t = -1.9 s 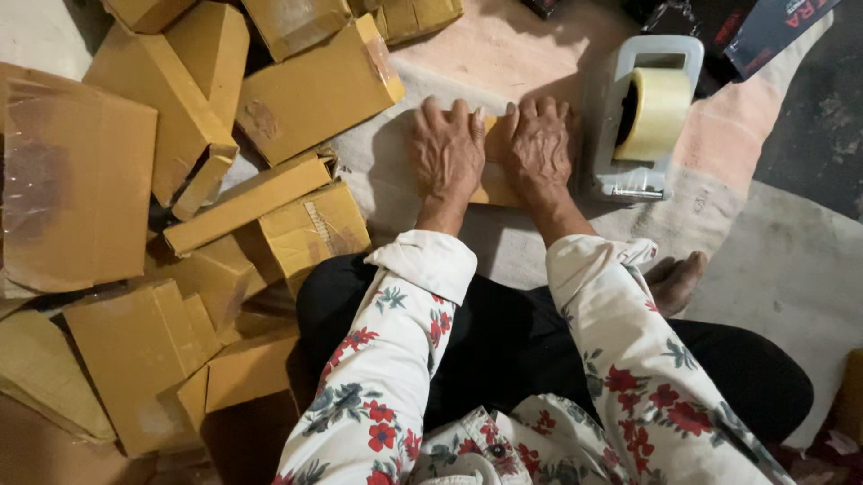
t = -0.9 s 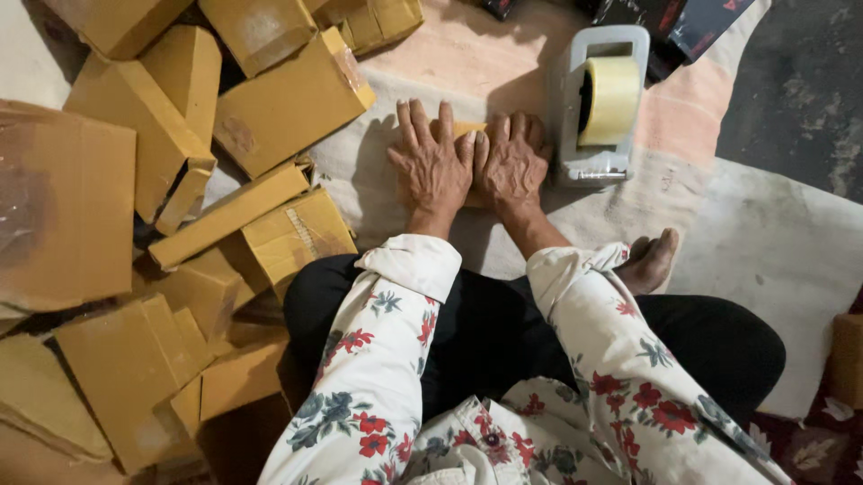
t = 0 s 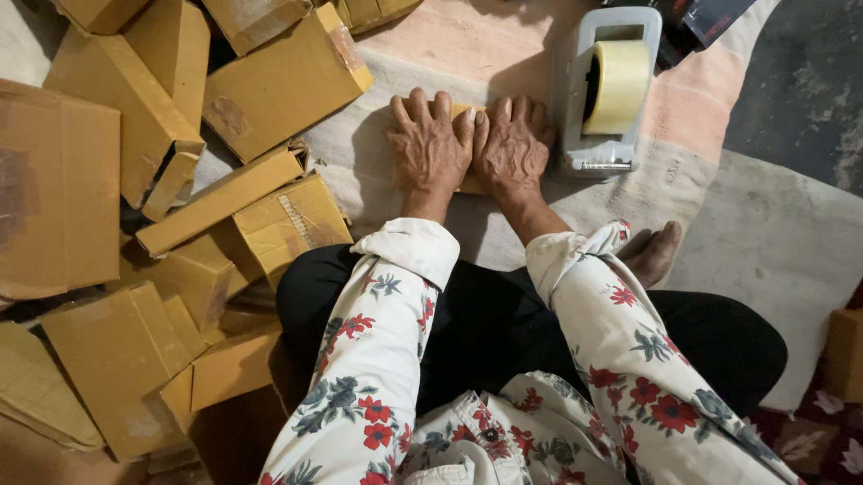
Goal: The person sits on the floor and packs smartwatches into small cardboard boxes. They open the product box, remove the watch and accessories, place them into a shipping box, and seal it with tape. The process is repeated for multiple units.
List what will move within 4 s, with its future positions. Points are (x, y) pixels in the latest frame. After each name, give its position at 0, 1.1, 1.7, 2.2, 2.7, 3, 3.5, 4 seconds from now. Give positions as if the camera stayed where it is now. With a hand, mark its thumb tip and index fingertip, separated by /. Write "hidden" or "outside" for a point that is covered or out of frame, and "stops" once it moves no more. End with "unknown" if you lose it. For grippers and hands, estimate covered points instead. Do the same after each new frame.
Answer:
small taped cardboard box: (471, 148) (465, 150) (471, 148) (474, 147) (473, 143) (466, 137) (451, 135) (455, 147)
left hand: (472, 113)/(441, 104) (465, 102)/(440, 108) (480, 127)/(431, 70) (449, 184)/(481, 94) (445, 196)/(468, 95) (447, 182)/(446, 118) (437, 96)/(426, 88) (427, 96)/(411, 101)
right hand: (478, 117)/(500, 113) (469, 113)/(484, 108) (465, 209)/(488, 125) (467, 192)/(485, 105) (484, 211)/(495, 110) (495, 184)/(500, 130) (469, 112)/(474, 82) (484, 102)/(499, 96)

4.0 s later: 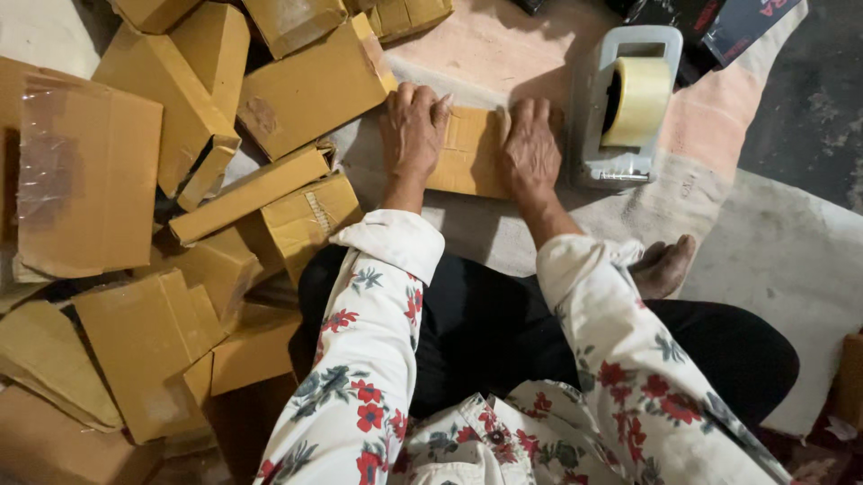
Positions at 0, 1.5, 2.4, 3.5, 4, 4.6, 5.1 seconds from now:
small taped cardboard box: (471, 152) (481, 140) (478, 122) (483, 128) (484, 143) (487, 148) (485, 152)
left hand: (447, 102)/(431, 107) (541, 95)/(521, 73) (479, 145)/(436, 114) (474, 108)/(453, 76) (480, 108)/(451, 94) (495, 111)/(446, 107) (505, 115)/(459, 108)
right hand: (501, 110)/(517, 105) (508, 190)/(534, 167) (482, 220)/(543, 161) (508, 114)/(545, 77) (491, 104)/(557, 93) (503, 110)/(540, 98) (511, 118)/(541, 119)

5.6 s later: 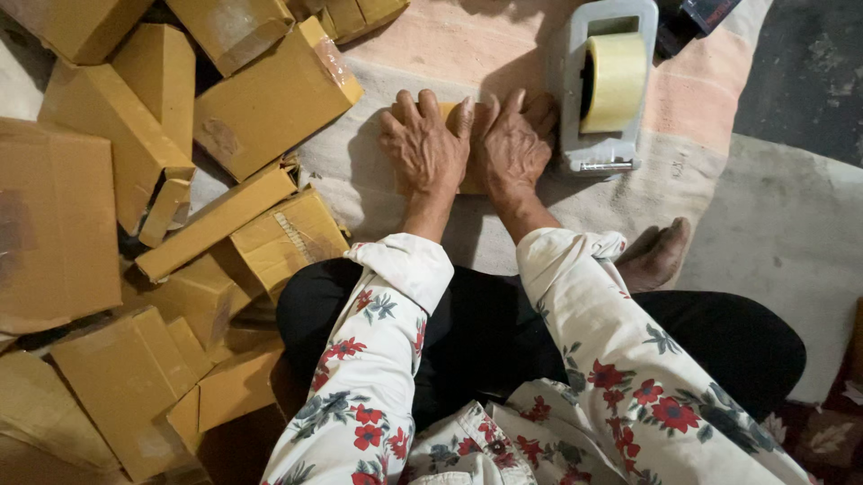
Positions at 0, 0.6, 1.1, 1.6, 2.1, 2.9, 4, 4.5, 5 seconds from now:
small taped cardboard box: (471, 148) (470, 144) (467, 148) (465, 142) (478, 202) (841, 434) stops
black ULTRA smartwatch box lid: (709, 12) (709, 12) (709, 12) (709, 12) (709, 12) (709, 12) (709, 12) outside outside
left hand: (472, 103)/(429, 114) (473, 101)/(429, 110) (470, 99)/(452, 98) (465, 130)/(379, 121) (453, 185)/(405, 187) (482, 247)/(478, 238) (272, 49)/(264, 64) (301, 48)/(291, 57) outside
right hand: (485, 100)/(515, 98) (483, 103)/(515, 99) (476, 101)/(493, 101) (461, 179)/(496, 131) (510, 224)/(565, 174) (775, 305)/(755, 298) outside outside outside

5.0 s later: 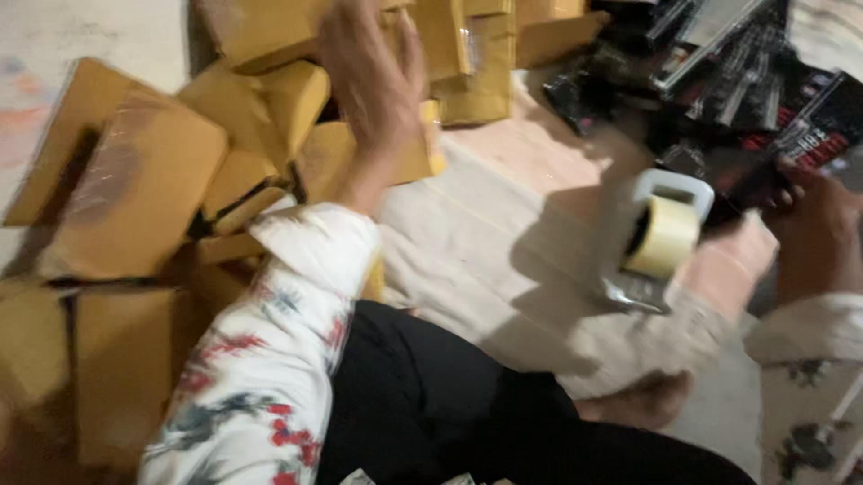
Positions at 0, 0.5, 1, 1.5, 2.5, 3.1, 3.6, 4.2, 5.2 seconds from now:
large open cardboard box: (270, 30) (238, 22) (150, 44) (207, 99) stops
black ULTRA smartwatch box lid: (806, 145) (828, 148) (768, 258) (536, 298) (509, 276) (474, 246) (432, 220) (446, 231) (428, 230)
white watch box tray: hidden hidden hidden hidden (508, 279) (495, 264) (535, 225) (508, 230) (537, 256)
black watch strap: hidden hidden hidden hidden hidden (466, 293) hidden hidden (518, 229)
white paper leaflet: hidden hidden hidden hidden hidden (495, 246) (520, 247) hidden (522, 255)
left hand: (413, 46)/(384, 25) (424, 17)/(415, 9) (193, 57)/(196, 63) (474, 273)/(438, 224) (507, 277)/(495, 286) (477, 256)/(465, 264) (429, 248)/(416, 247) (446, 257)/(423, 229) (421, 261)/(419, 209)
right hand: (781, 155)/(775, 152) (836, 177)/(844, 179) (764, 301)/(781, 294) (556, 313)/(558, 302) (493, 306)/(506, 272) (527, 287)/(517, 275) (527, 268)/(549, 249) (503, 280)/(554, 239) (550, 313)/(544, 304)

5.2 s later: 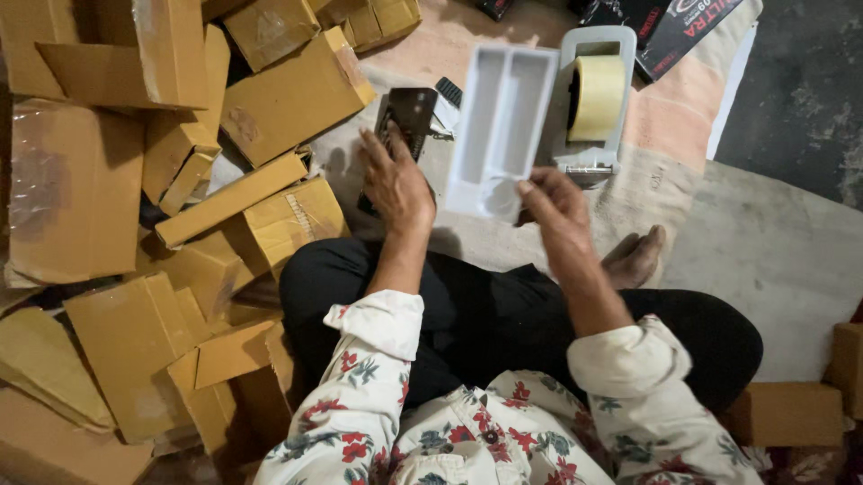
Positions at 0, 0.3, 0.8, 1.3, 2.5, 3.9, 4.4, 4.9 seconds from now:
black ULTRA smartwatch box lid: (401, 141) (421, 151) (396, 99) stops
white watch box tray: (500, 131) (603, 94) (402, 152) (378, 172) (418, 173) stops
smartwatch body: hidden (506, 168) (506, 168) (506, 168) (504, 156) (560, 153) (605, 164) (519, 170)
left hand: (400, 173)/(384, 120) (452, 169)/(402, 133) (344, 168)/(337, 150) (333, 132)/(338, 122) (391, 108)/(398, 124) (399, 109)/(409, 117) stops
right hand: (524, 184)/(518, 179) (582, 169)/(575, 150) (448, 241)/(454, 229) (485, 192)/(486, 178) (524, 149)/(508, 141) (607, 135)/(556, 120) (619, 132)/(590, 145) (524, 158)/(523, 156)

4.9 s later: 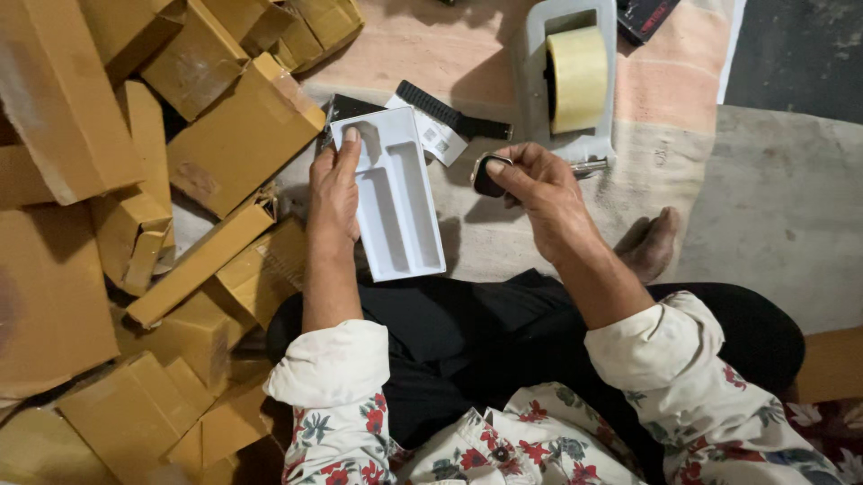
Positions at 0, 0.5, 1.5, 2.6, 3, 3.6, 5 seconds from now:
white watch box tray: (390, 194) (392, 194) (394, 196) (393, 193) (392, 194) (424, 203) (471, 202)
smartwatch body: (492, 175) (500, 159) (596, 187) (611, 214) (526, 187) (517, 162) (505, 181)
left hand: (351, 130)/(365, 137) (353, 131)/(367, 133) (363, 133)/(373, 132) (359, 133)/(368, 142) (354, 131)/(368, 134) (391, 141)/(395, 161) (445, 162)/(454, 166)
right hand: (494, 161)/(495, 157) (531, 128)/(508, 132) (600, 114)/(579, 157) (619, 122)/(512, 142) (571, 133)/(509, 158) (564, 140)/(507, 116) (508, 170)/(505, 152)

